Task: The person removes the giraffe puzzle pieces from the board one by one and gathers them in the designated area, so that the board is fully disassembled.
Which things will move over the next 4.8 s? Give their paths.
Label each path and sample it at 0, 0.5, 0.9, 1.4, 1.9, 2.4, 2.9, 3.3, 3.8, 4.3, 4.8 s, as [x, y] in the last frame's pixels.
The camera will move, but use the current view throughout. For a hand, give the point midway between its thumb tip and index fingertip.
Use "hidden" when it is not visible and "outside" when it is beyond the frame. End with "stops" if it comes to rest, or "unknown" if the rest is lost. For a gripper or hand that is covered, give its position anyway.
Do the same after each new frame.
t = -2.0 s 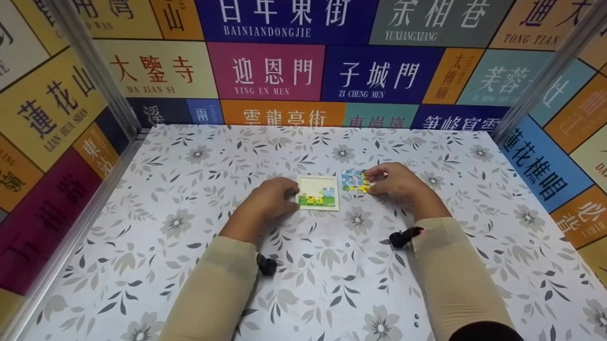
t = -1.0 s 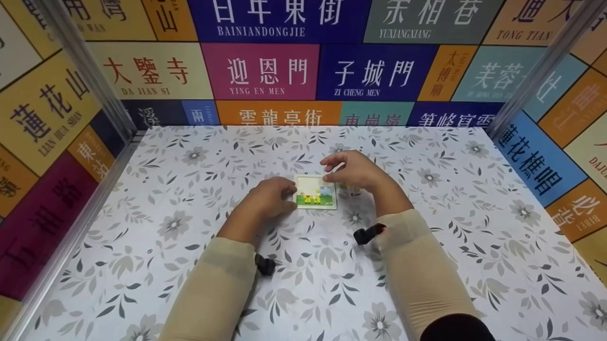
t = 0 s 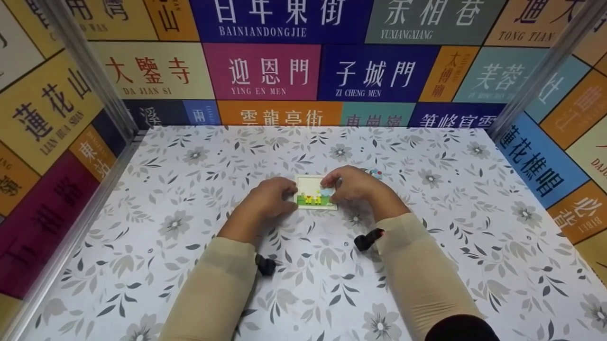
light blue puzzle piece: [327, 191] [326, 191] [325, 191] [324, 186] [344, 178] [373, 179] [377, 181] stops
right hand: [332, 190] [332, 190] [331, 189] [331, 180] [354, 170] [379, 173] [385, 177] [385, 180] [375, 172] [339, 172] [311, 177]

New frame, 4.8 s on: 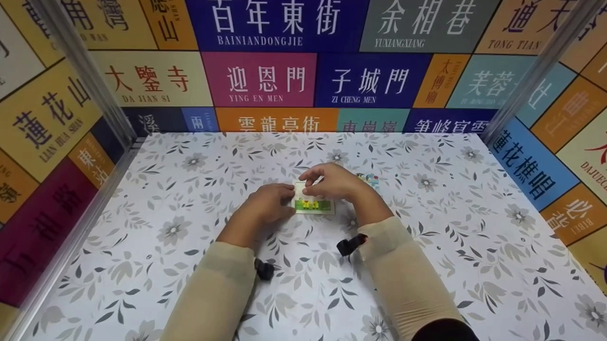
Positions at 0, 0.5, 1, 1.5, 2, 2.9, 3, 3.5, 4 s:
green corner puzzle piece with yellow tab: [300, 204] [300, 204] [301, 204] [301, 203] [301, 203] [343, 195] [343, 195] [344, 200] [344, 201]
right hand: [309, 182] [309, 198] [310, 201] [311, 201] [312, 198] [351, 189] [352, 191] [354, 195] [353, 196]

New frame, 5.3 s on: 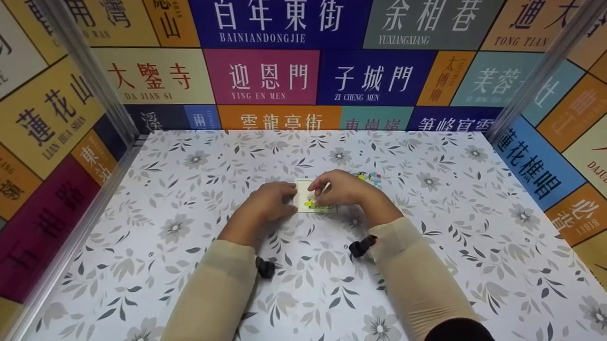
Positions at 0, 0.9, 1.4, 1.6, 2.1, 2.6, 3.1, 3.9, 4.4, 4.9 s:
yellow and green giraffe-legs puzzle piece: [312, 204] [314, 204] [314, 203] [314, 202] [316, 199] [347, 190] [361, 191] [362, 198] stops
right hand: [319, 193] [320, 202] [320, 202] [320, 202] [324, 197] [356, 184] [370, 187] [371, 195] [370, 192] [354, 185]

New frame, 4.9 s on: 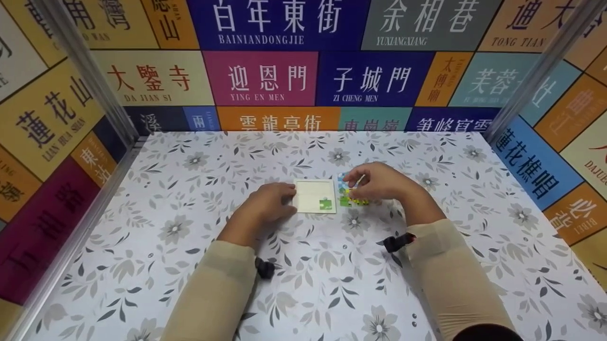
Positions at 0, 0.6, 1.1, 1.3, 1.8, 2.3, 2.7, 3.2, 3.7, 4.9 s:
green corner puzzle piece: [325, 204] [325, 204] [325, 204] [326, 204] [326, 204] [325, 203] [323, 197] [345, 185] [374, 191] [378, 200]
right hand: [353, 185] [331, 186] [332, 195] [333, 199] [333, 201] [332, 200] [331, 192] [350, 181] [380, 186] [385, 198]

